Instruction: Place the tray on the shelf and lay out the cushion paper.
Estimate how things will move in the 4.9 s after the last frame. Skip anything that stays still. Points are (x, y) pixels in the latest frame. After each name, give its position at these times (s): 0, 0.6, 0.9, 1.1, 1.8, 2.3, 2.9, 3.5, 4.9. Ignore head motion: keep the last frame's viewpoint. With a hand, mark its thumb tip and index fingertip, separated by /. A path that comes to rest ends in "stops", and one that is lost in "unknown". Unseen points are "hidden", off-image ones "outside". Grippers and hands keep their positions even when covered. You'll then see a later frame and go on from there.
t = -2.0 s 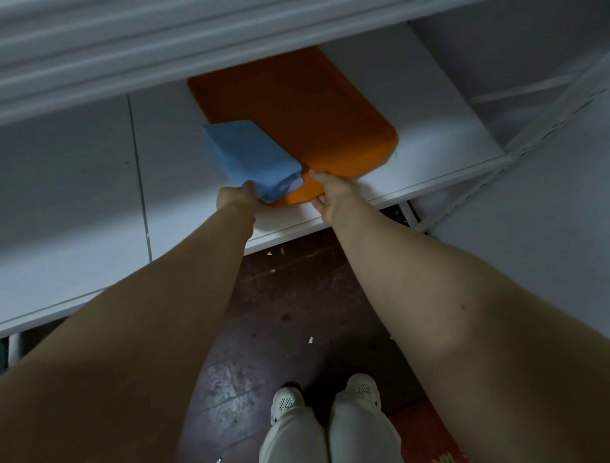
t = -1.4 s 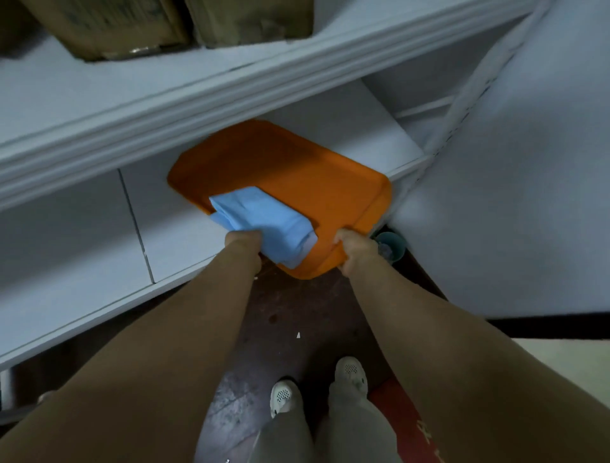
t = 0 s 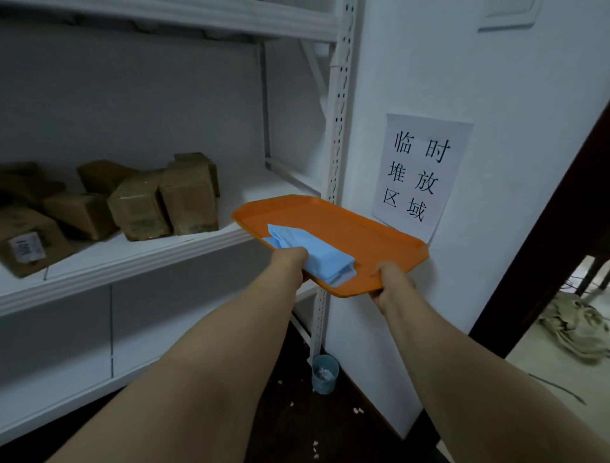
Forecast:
orange plastic tray: (332, 241) (280, 205) (265, 199) (255, 193) (254, 184) (263, 188) stops
blue and white cushion paper: (315, 253) (261, 221) (253, 217) (253, 216) (252, 210) (252, 195) (259, 194) (274, 187) (273, 158)
left hand: (304, 255)/(298, 251) (254, 229)/(244, 223) (236, 219)/(227, 218) (248, 201)/(248, 207) (253, 176)/(248, 181) (267, 155)/(259, 176) (232, 164)/(234, 165) (246, 167)/(246, 170) (234, 144)/(233, 147)
right hand: (372, 276)/(376, 267) (291, 235)/(294, 235) (270, 234)/(269, 236) (253, 229)/(249, 228) (261, 233)/(275, 245) (268, 186)/(267, 189) (292, 178)/(292, 174) (303, 140)/(301, 138) (291, 145)/(282, 139)

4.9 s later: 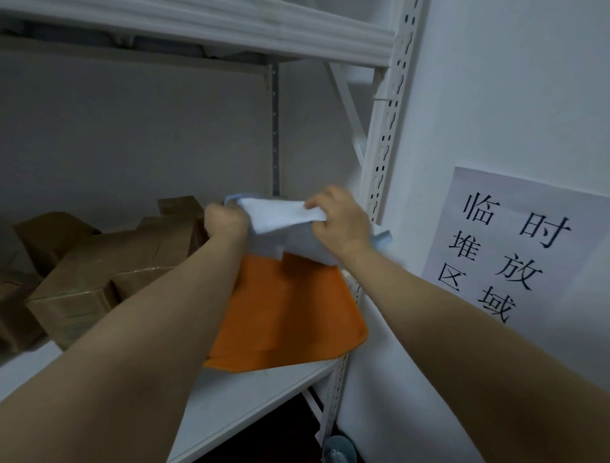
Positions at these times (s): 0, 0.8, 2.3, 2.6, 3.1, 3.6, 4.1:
blue and white cushion paper: (291, 227) (279, 301) (273, 285) (273, 289) (280, 313) stops
left hand: (235, 206)/(232, 207) (274, 326)/(260, 304) (268, 343)/(259, 303) (271, 329)/(258, 296) (267, 259)/(257, 247) (278, 253)/(260, 240) (279, 255)/(251, 239)
right hand: (319, 215)/(306, 203) (293, 322)/(292, 303) (304, 343)/(283, 301) (293, 310)/(286, 279) (290, 252)/(287, 245) (275, 250)/(279, 235) (283, 254)/(287, 242)

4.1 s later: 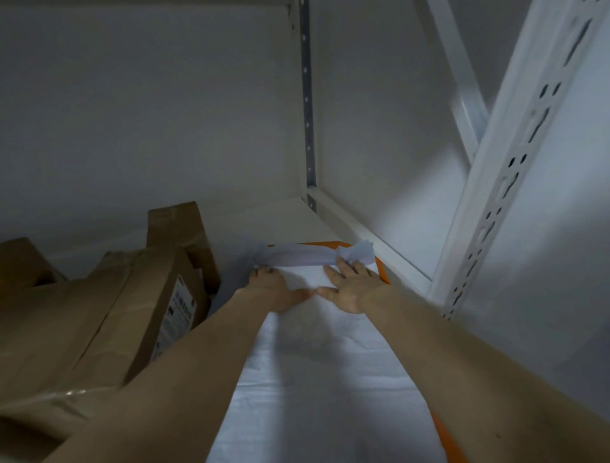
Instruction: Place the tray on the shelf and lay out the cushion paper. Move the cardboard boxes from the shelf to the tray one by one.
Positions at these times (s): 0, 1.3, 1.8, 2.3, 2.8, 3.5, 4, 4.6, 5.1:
blue and white cushion paper: (319, 348) (324, 360) (312, 379) (307, 381) (286, 412) stops
plain taped cardboard box with handwritten label: (138, 315) (138, 315) (138, 315) (138, 315) (138, 315) (148, 328) (105, 303) (130, 267) (195, 266)
left hand: (313, 291)/(274, 261) (351, 422)/(298, 337) outside/(260, 401) outside/(239, 426) (121, 429)/(150, 430) (134, 383)/(30, 331) (25, 329)/outside outside/(35, 369) (201, 334)/(191, 323)
right hand: (319, 287)/(326, 264) (408, 381)/(409, 357) outside/(352, 458) outside/(358, 457) (275, 456)/(284, 428) (170, 380)/(164, 371) (143, 388)/(122, 385) (103, 319)/(163, 303) (213, 409)/(278, 275)

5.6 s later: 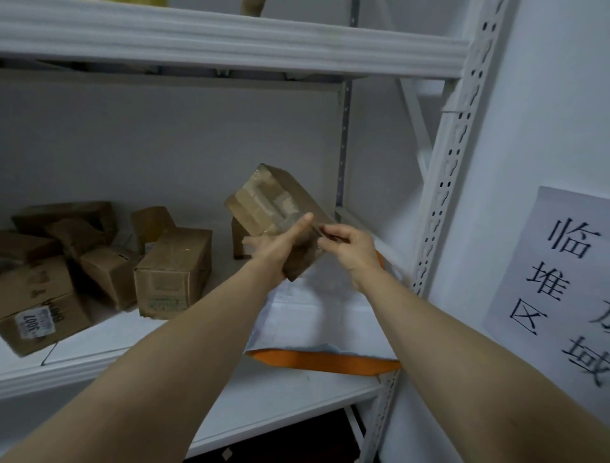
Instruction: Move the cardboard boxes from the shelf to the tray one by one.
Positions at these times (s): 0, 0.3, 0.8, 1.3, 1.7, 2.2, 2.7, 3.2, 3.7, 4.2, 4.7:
plain taped cardboard box with handwritten label: (278, 216) (284, 211) (330, 220) (331, 231) (318, 230) (315, 235) (316, 234) (316, 227) stops
cardboard box with green tape: (173, 272) (173, 272) (173, 272) (173, 272) (173, 272) (173, 272) (173, 272) (173, 272) (184, 264) (191, 256) (207, 243)
left hand: (312, 210)/(269, 234) (311, 215)/(253, 243) (313, 249)/(295, 250) (278, 248)/(271, 241) (282, 241)/(284, 232) (295, 239)/(277, 239) (285, 251)/(277, 249) (211, 265)/(194, 254) (202, 272)/(149, 241) (164, 240)/(151, 252) (176, 258)/(179, 268)
right hand: (317, 242)/(321, 226) (317, 233)/(327, 222) (337, 252)/(346, 248) (336, 249)/(363, 227) (339, 250)/(355, 219) (339, 253)/(343, 242) (339, 256)/(347, 258) (263, 273)/(259, 277) (209, 275)/(200, 274) (202, 264)/(223, 266) (208, 254)/(234, 242)

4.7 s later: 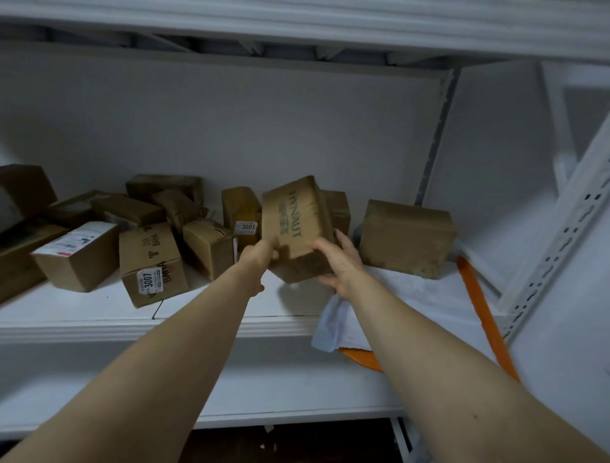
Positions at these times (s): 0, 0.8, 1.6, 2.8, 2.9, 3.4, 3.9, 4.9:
cardboard box with green tape: (297, 229) (304, 212) (415, 253) (399, 260) (400, 259) (410, 254) stops
small glossy taped box with white labels: (336, 210) (336, 210) (336, 210) (336, 210) (336, 210) (336, 210) (336, 210) (314, 206)
left hand: (277, 241)/(275, 251) (344, 199)/(292, 230) (387, 255)/(381, 240) (371, 271)/(368, 265) (369, 268)/(363, 261) (324, 247)/(323, 248) (297, 220)/(289, 217) (284, 215)/(283, 216)
right hand: (308, 241)/(327, 232) (355, 248)/(346, 223) (442, 286)/(440, 259) (429, 266)/(436, 266) (440, 267)/(469, 255) (374, 246)/(363, 227) (318, 227)/(331, 219) (316, 197)/(334, 204)

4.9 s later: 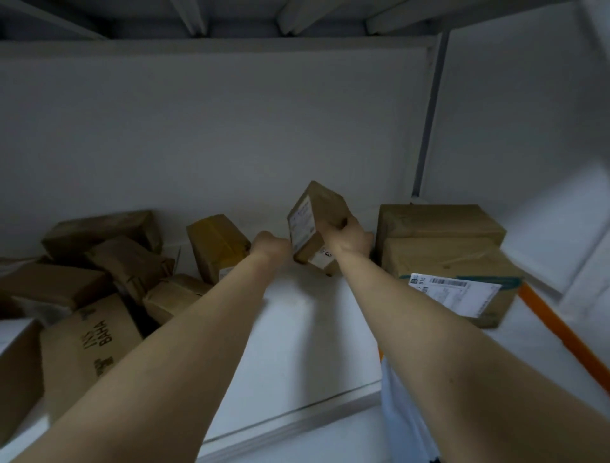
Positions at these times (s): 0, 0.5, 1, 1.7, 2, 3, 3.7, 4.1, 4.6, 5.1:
small glossy taped box with white labels: (318, 227) (325, 241) (335, 303) (431, 304) (473, 311) (447, 325) (457, 324) stops
printed cardboard box labeled 3007: (88, 353) (88, 353) (88, 353) (88, 353) (88, 353) (88, 353) (88, 353) (88, 353) (126, 345) (131, 339)
left hand: (283, 248)/(283, 251) (277, 256)/(278, 271) (263, 322)/(253, 304) (415, 296)/(373, 300) (455, 338)/(435, 328) (440, 326)/(423, 335) (344, 323)/(319, 323) (173, 363)/(176, 352) (44, 389)/(54, 385) outside/(40, 408)
right hand: (321, 216)/(340, 219) (385, 235)/(353, 255) (415, 305)/(394, 342) (533, 310)/(518, 330) (590, 332)/(588, 339) (540, 327)/(530, 323) (385, 326)/(364, 308) (238, 375)/(224, 360) (108, 425)/(130, 339) (54, 431)/(131, 344)

